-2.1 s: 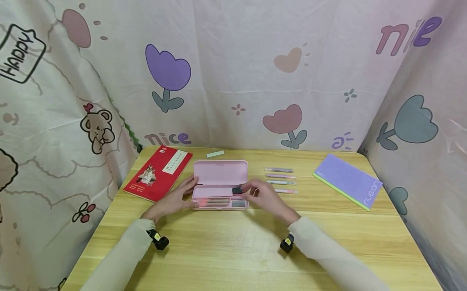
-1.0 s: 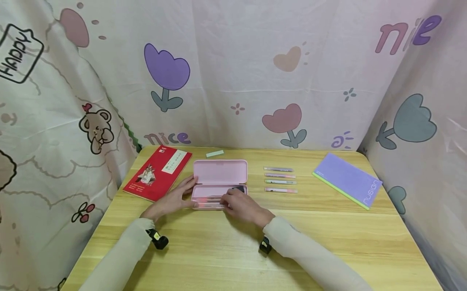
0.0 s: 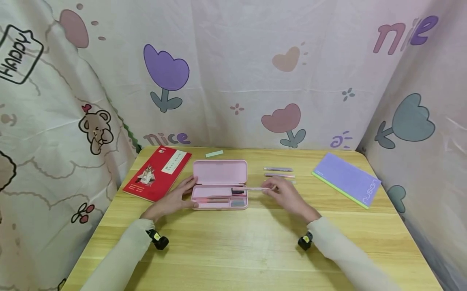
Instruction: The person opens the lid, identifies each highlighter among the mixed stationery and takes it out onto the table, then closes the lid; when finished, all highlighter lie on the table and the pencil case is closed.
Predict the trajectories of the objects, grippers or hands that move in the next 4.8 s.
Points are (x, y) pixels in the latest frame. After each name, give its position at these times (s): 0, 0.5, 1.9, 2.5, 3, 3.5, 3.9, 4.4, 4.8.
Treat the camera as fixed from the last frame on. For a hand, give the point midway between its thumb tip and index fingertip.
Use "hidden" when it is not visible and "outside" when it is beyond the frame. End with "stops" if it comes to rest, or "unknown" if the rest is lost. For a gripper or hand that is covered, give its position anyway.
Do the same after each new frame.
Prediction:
orange highlighter: (250, 188) (276, 195) (281, 199) stops
right hand: (258, 192) (284, 197) (289, 202) (289, 202) (287, 197) (258, 187) (226, 199) (215, 206) (216, 208)

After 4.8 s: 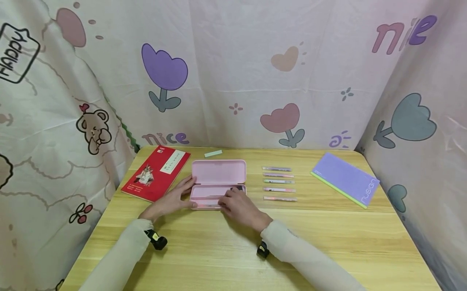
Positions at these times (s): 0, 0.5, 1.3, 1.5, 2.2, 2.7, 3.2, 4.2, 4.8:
orange highlighter: (211, 203) (211, 205) (240, 195) (260, 196) (278, 205) (280, 207) (279, 208) (270, 210) (270, 210)
right hand: (214, 208) (216, 207) (246, 198) (263, 200) (286, 209) (286, 212) (286, 212) (265, 188) (240, 174)

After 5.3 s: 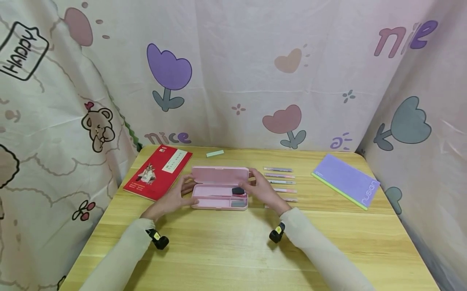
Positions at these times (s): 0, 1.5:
right hand: (236, 178) (230, 197)

